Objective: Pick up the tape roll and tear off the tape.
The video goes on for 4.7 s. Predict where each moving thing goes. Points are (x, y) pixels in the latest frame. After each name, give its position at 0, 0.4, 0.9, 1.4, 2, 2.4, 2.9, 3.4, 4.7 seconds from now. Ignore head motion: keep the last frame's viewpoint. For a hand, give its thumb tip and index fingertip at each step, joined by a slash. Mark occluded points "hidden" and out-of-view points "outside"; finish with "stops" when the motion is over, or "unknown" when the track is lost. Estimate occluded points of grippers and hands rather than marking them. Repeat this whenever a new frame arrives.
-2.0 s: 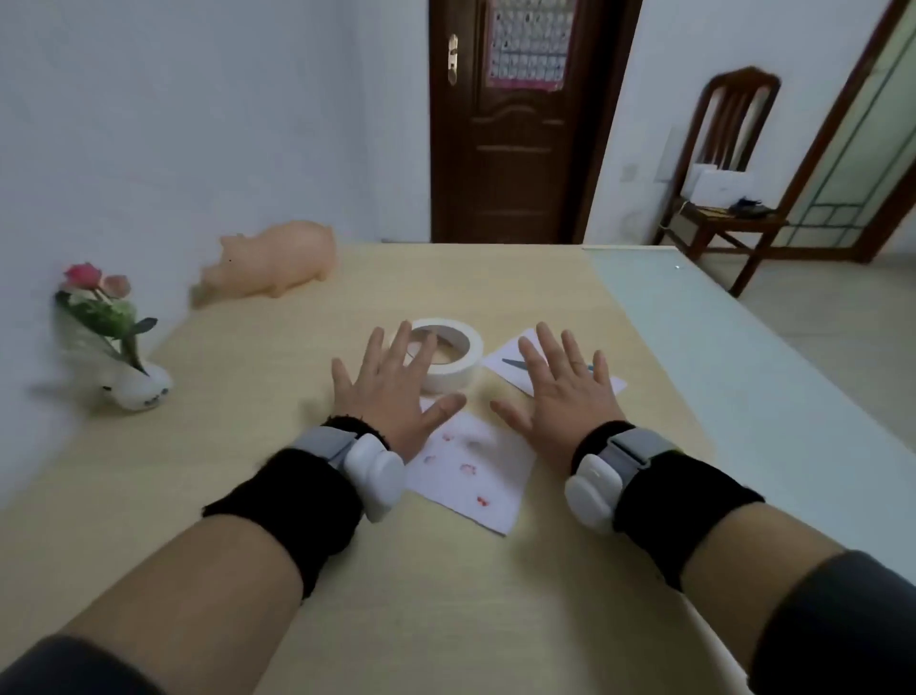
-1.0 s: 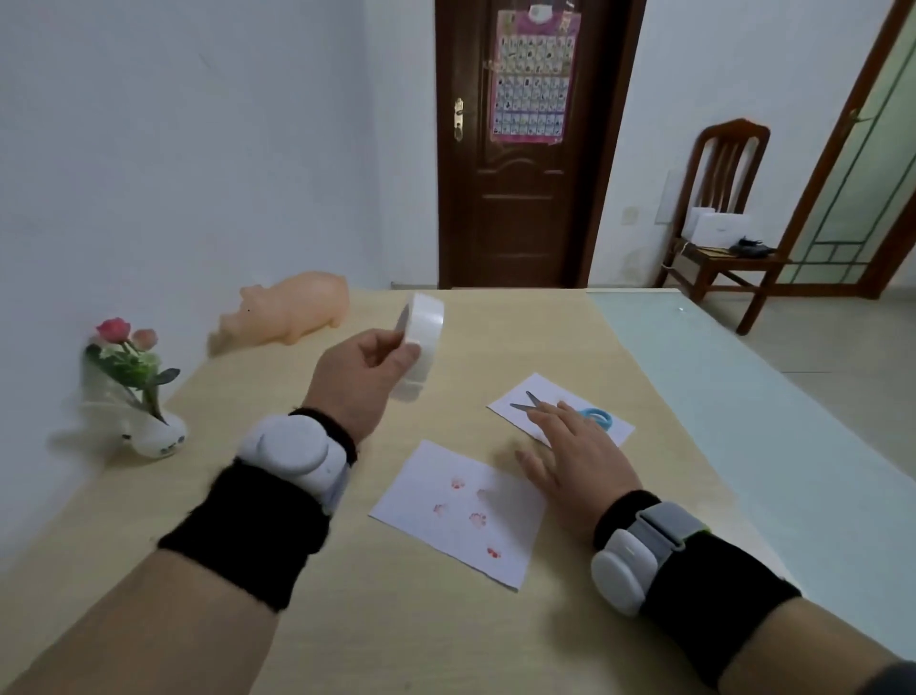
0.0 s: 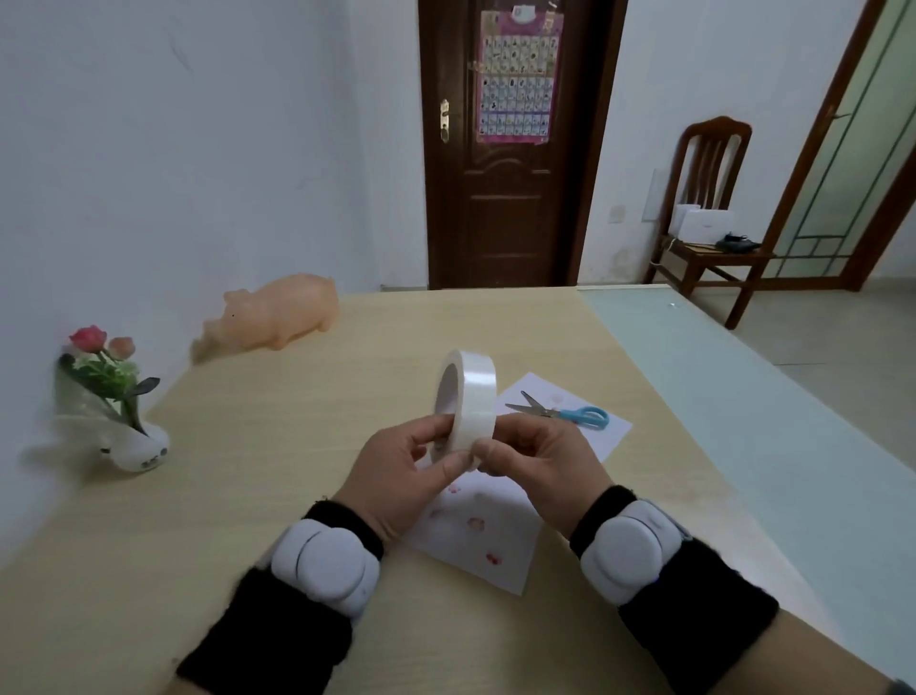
white tape roll: (465, 406) (451, 407) (454, 411) (452, 412) (459, 413) (444, 411) (443, 415) (440, 422) (447, 428)
left hand: (478, 452)/(481, 417) (460, 446)/(461, 411) (460, 449)/(465, 419) (459, 445)/(466, 421) (469, 451)/(472, 423) (461, 439)/(457, 424) (465, 449)/(458, 434) (461, 445)/(446, 435) (450, 436)/(453, 393)
right hand: (475, 446)/(466, 432) (495, 425)/(497, 398) (491, 429)/(485, 407) (494, 427)/(485, 410) (494, 433)/(500, 438) (495, 434)/(500, 443) (495, 424)/(506, 395) (481, 434)/(486, 434) (528, 411)/(518, 401)

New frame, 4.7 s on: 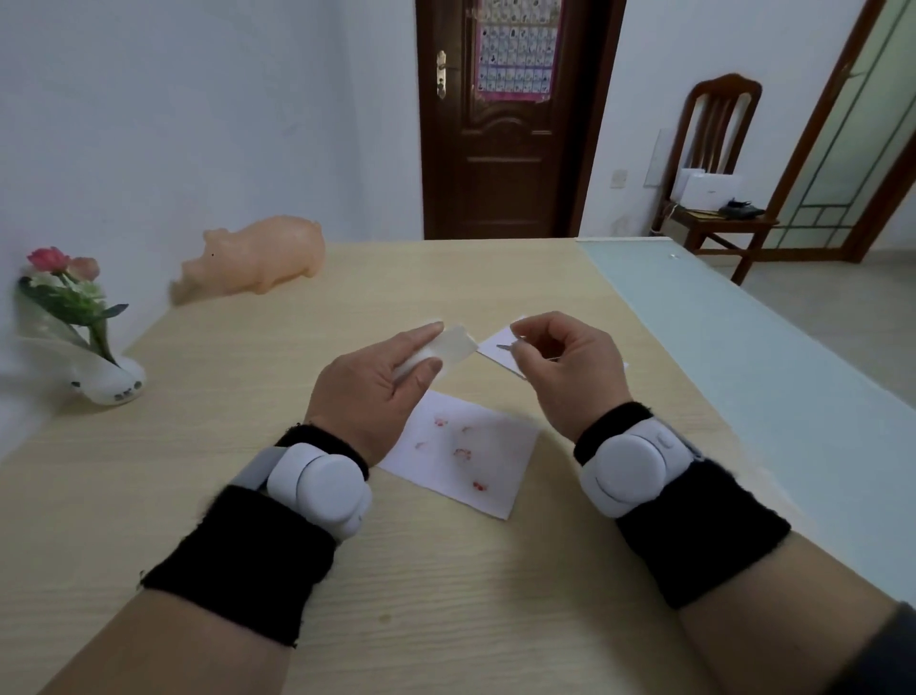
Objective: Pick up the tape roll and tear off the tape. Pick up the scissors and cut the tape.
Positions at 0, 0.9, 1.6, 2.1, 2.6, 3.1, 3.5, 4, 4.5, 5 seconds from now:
white tape roll: (432, 354) (414, 347) (409, 323) (432, 344) (434, 334) (427, 340) (427, 328) (428, 317) stops
blue-handled scissors: (508, 347) (536, 362) (530, 351) (520, 404) (510, 405) (502, 400) (497, 388) (499, 379) stops
left hand: (435, 359)/(440, 320) (421, 352)/(423, 314) (416, 326)/(426, 283) (433, 353)/(454, 321) (436, 352)/(457, 320) (437, 352)/(459, 323) (437, 343)/(460, 312) (439, 331)/(460, 301) (435, 328)/(456, 296) (434, 329)/(454, 297)
right hand: (518, 341)/(508, 330) (563, 369)/(569, 373) (508, 387)/(511, 369) (495, 447)/(502, 439) (486, 443)/(495, 435) (476, 443)/(492, 435) (466, 430)/(492, 429) (472, 417)/(496, 420) (467, 413)/(498, 417) (462, 407)/(501, 412)

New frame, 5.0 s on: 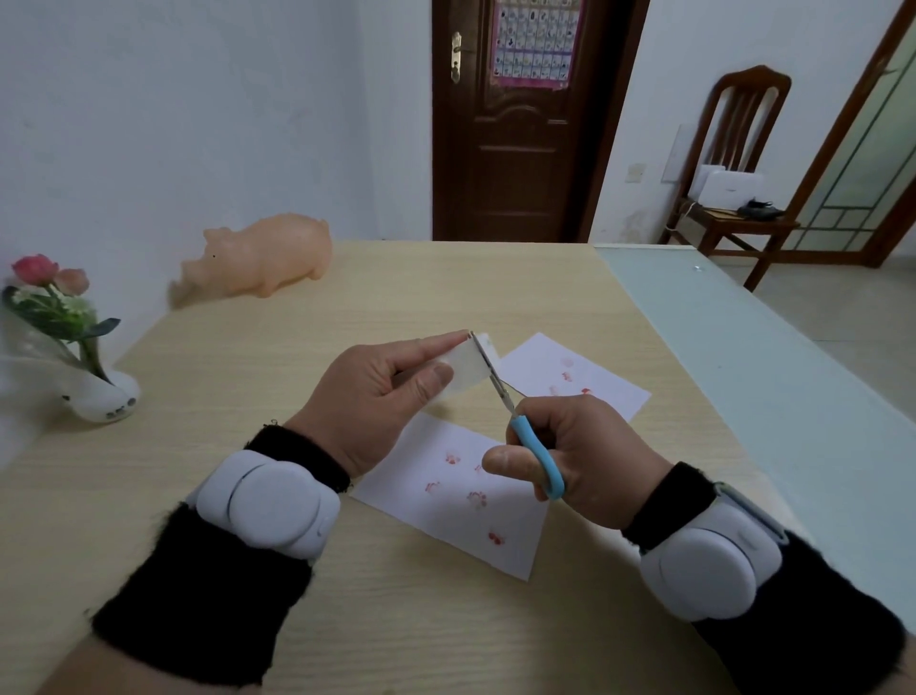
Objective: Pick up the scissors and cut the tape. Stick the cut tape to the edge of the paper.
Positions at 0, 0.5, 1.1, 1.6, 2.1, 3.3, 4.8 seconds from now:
white tape roll: (447, 370) (446, 361) (424, 361) stops
blue-handled scissors: (518, 420) (519, 417) (548, 405) (529, 424) (520, 430) (530, 428) (586, 411)
small cut piece of white tape: hidden hidden (521, 330) (485, 363) (482, 398) (514, 385) (462, 379)
left hand: (451, 366)/(475, 333) (448, 365)/(470, 333) (438, 381)/(452, 340) (421, 339)/(432, 333) (464, 384)/(472, 380) (500, 364)/(502, 375) (447, 372)/(449, 375)
right hand: (480, 459)/(520, 457) (480, 464)/(525, 451) (513, 435)/(551, 434) (494, 465)/(544, 441) (499, 473)/(513, 413) (514, 459)/(517, 380) (567, 447)/(620, 427)

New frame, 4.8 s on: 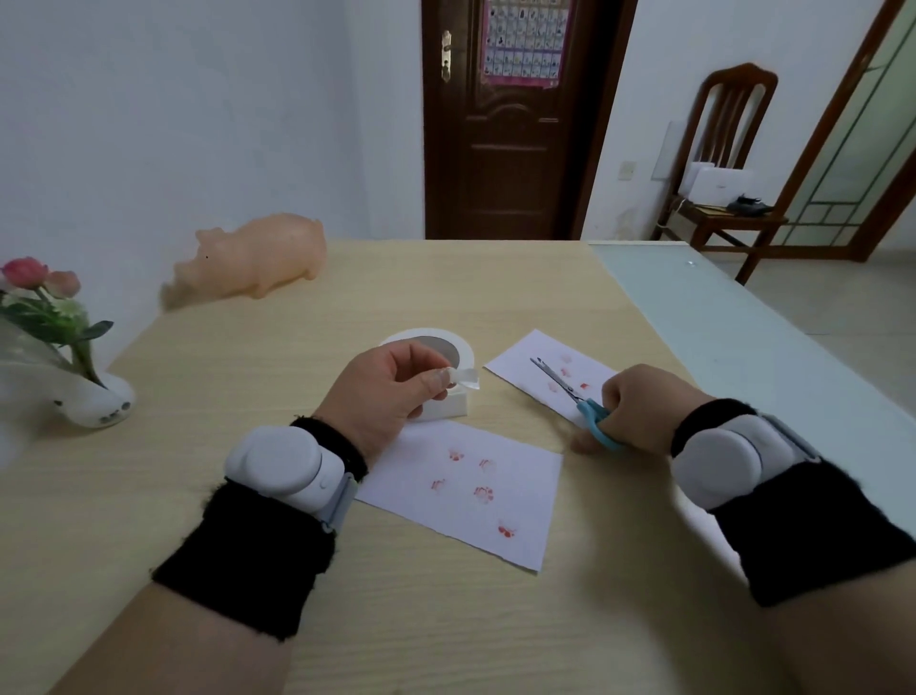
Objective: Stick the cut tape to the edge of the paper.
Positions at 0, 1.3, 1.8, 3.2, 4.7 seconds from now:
blue-handled scissors: (585, 407) hidden (547, 434) stops
white paper with red prints: (464, 487) (464, 487) (464, 487) (499, 514) (471, 514)
small cut piece of white tape: (462, 377) (485, 390) (484, 393) (468, 412) (426, 435)
left hand: (446, 371)/(450, 373) (456, 387)/(476, 382) (455, 389)/(477, 386) (447, 498)/(473, 479) (419, 432)/(414, 439)
right hand: (567, 443)/(619, 422) (499, 367)/(503, 388) (491, 382)/(514, 391) (481, 406)/(483, 408) (438, 424)/(433, 424)

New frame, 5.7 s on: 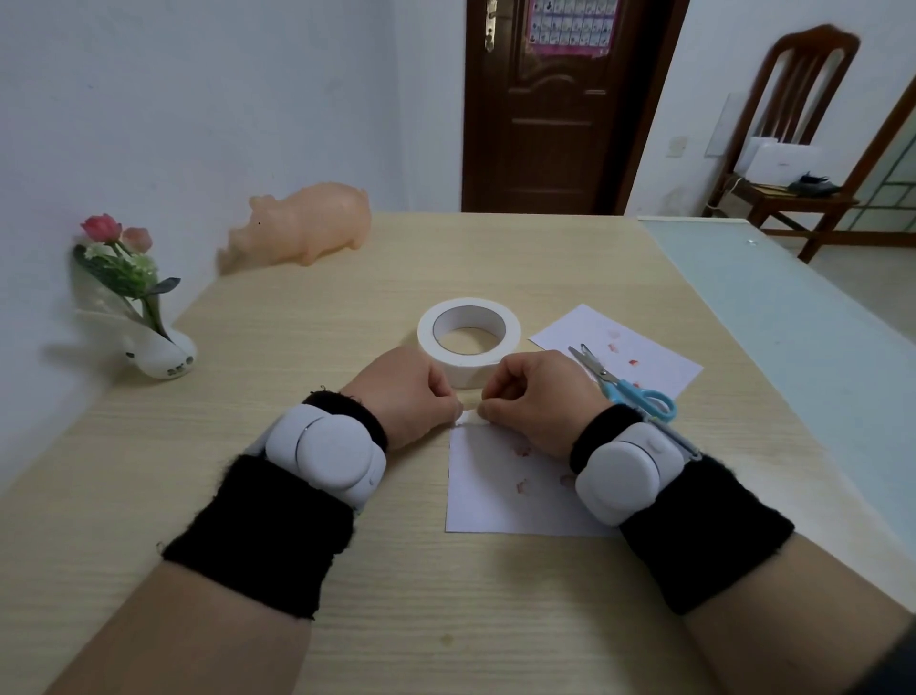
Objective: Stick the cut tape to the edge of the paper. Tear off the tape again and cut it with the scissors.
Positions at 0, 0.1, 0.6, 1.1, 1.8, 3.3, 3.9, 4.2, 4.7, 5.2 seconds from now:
white tape roll: (469, 340) (469, 340) (469, 340) (469, 340) (469, 340) (469, 340) (469, 340) (469, 340) (477, 338) (502, 315)
left hand: (456, 402)/(454, 416) (456, 402)/(454, 415) (463, 405)/(458, 414) (462, 410)/(454, 408) (459, 412)/(450, 415) (466, 407)/(442, 406) (467, 405)/(440, 404) (461, 404)/(442, 404) (485, 366)/(482, 333) (506, 331)/(511, 321)
right hand: (478, 403)/(484, 401) (478, 404)/(483, 401) (480, 405)/(483, 399) (483, 405)/(487, 401) (489, 413)/(463, 411) (518, 417)/(476, 411) (517, 414)/(470, 401) (518, 431)/(498, 417) (496, 430)/(491, 423) (563, 322)/(557, 314)

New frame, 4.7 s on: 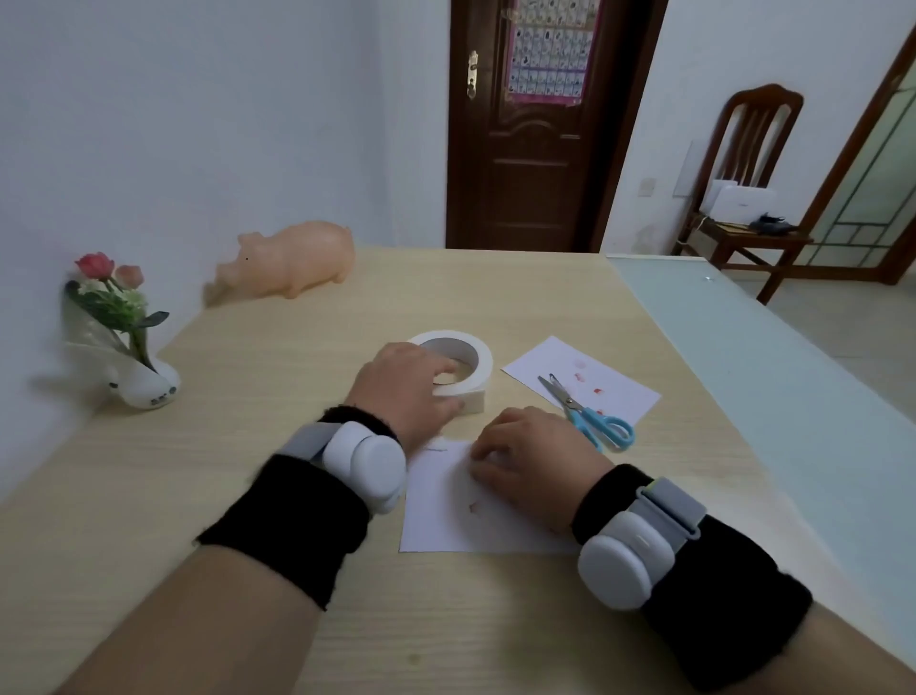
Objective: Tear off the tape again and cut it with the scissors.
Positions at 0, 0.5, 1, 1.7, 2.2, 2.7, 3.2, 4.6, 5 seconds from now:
white tape roll: (451, 368) (470, 348) (472, 357) (469, 365) (460, 371) (445, 363) (443, 367) (447, 357) (454, 360)
blue-handled scissors: (581, 413) (581, 413) (581, 413) (581, 413) (581, 413) (581, 413) (575, 411) (559, 406) (550, 402)
left hand: (458, 395)/(456, 364) (473, 364)/(479, 354) (482, 376)/(483, 368) (490, 378)/(470, 373) (481, 379)/(495, 339) (466, 371)/(473, 323) (462, 378)/(468, 334) (460, 370)/(472, 324) (468, 373)/(479, 327)
right hand: (466, 456)/(463, 450) (525, 354)/(520, 348) (525, 363)/(518, 364) (511, 372)/(521, 383) (518, 368)/(529, 379) (595, 362)/(590, 359) (565, 416)/(599, 423) (536, 445)/(535, 438) (524, 444)/(527, 438)

